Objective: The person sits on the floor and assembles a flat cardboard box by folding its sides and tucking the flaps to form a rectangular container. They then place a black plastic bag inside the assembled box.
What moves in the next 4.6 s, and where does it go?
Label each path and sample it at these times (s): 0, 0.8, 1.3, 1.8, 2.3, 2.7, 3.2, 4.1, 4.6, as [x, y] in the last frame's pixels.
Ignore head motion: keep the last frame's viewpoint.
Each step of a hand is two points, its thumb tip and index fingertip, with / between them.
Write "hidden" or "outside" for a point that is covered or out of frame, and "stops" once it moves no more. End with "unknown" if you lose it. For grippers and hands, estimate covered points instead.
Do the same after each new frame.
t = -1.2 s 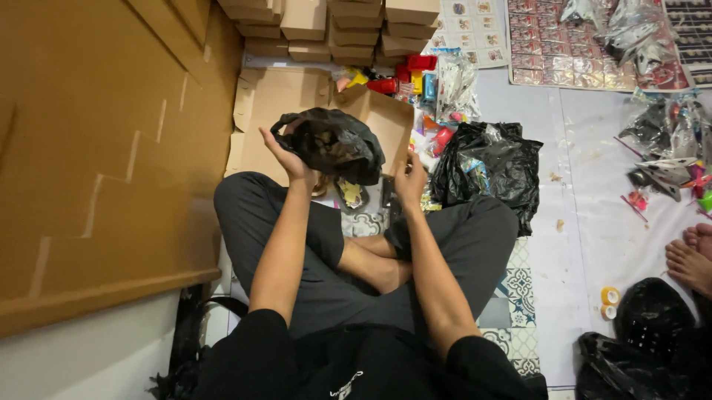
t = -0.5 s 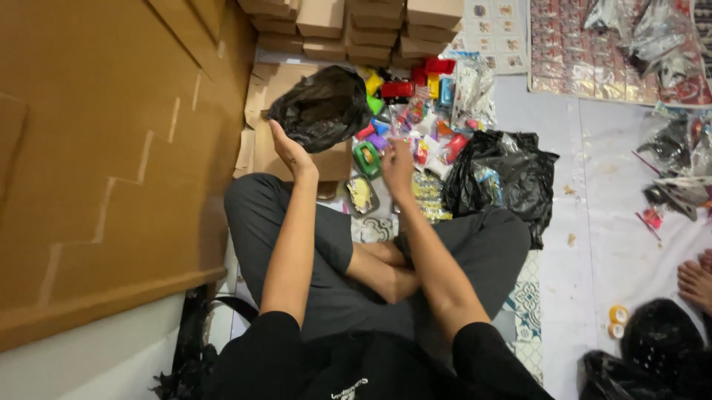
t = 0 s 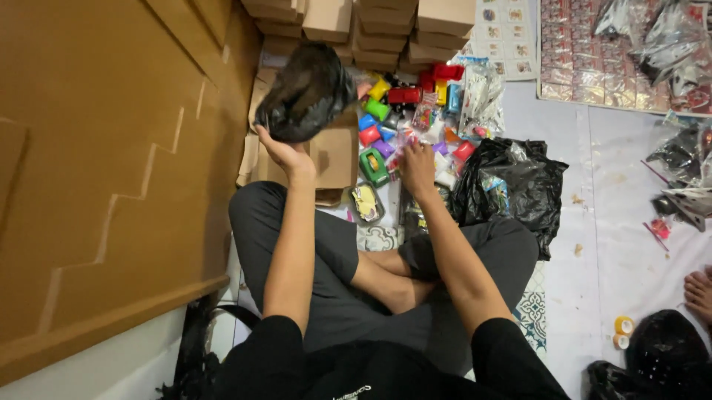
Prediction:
small black plastic bag: [306, 93] [317, 105] [312, 101] [316, 99] [322, 105] [330, 105] [387, 148] [403, 174] [394, 165]
red cylindrical toy: [404, 96] [404, 96] [415, 107] [423, 125] stops
pink toy with colorful pieces: [363, 89] [363, 89] [363, 89] [370, 95] [377, 103] [385, 109] [433, 173] [473, 170] [457, 163]
left hand: [254, 118]/[260, 113] [268, 124]/[276, 124] [265, 124]/[273, 122] [268, 123]/[276, 121] [277, 126]/[285, 125] [285, 125]/[292, 126] [363, 126]/[340, 134] [387, 180]/[367, 158] [375, 170]/[360, 150]
right hand: [400, 158]/[403, 150] [385, 135]/[378, 111] [416, 119]/[421, 93] [372, 104]/[365, 86] [377, 118]/[372, 107] [394, 110]/[390, 100] [425, 173]/[432, 156] [489, 179]/[485, 183] [451, 169]/[469, 167]

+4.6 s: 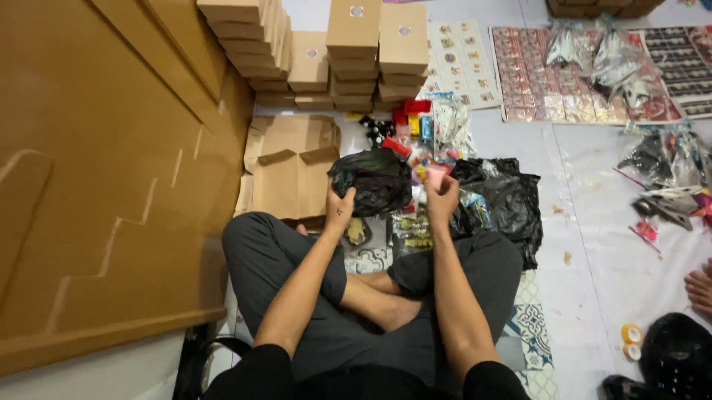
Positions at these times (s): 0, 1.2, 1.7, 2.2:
small black plastic bag: [372, 181] [360, 169] [392, 190] [398, 209]
pink toy with colorful pieces: [434, 177] [410, 159] [414, 194] hidden
left hand: [354, 187]/[339, 171] [337, 170]/[334, 176] [385, 200]/[380, 190] [383, 228]/[369, 205]
right hand: [426, 180]/[443, 176] [398, 160]/[408, 158] [399, 189]/[402, 182] [426, 201]/[426, 193]

